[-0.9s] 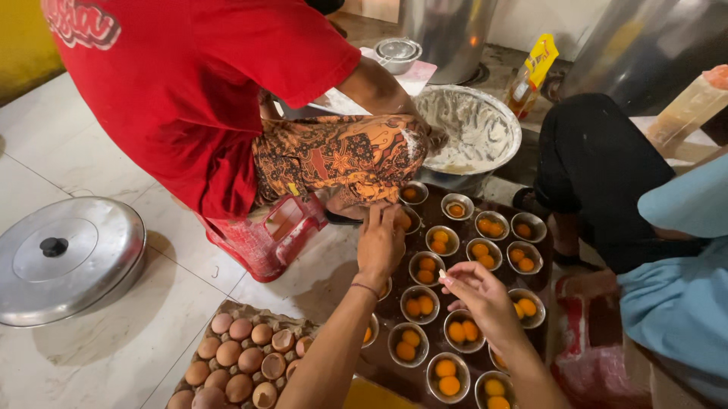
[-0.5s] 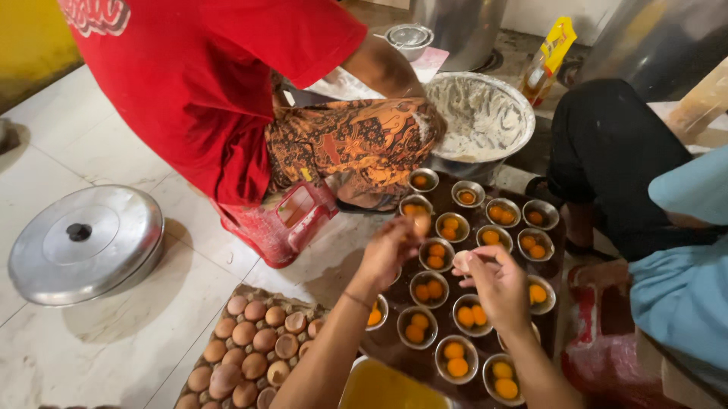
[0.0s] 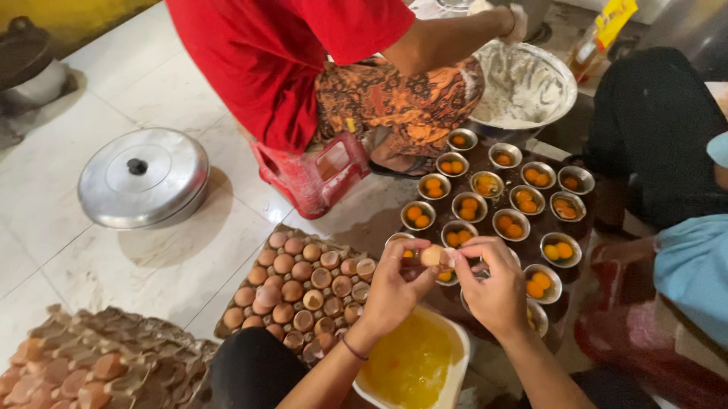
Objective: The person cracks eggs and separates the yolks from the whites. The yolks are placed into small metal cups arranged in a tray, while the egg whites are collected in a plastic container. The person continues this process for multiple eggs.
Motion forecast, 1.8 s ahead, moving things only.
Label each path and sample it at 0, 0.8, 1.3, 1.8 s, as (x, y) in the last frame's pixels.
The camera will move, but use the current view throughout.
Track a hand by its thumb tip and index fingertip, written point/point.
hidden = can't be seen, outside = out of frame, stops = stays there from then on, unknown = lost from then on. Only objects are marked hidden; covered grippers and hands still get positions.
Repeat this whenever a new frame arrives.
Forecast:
brown cracked eggshell: (432, 257) (366, 308) (348, 313) (330, 288)
left hand: (437, 271)/(429, 245) (363, 307)/(364, 290) (343, 313)/(341, 297) (260, 301)/(264, 293)
right hand: (453, 253)/(460, 254) (379, 316)/(373, 306) (363, 315)/(362, 308) (333, 296)/(338, 289)

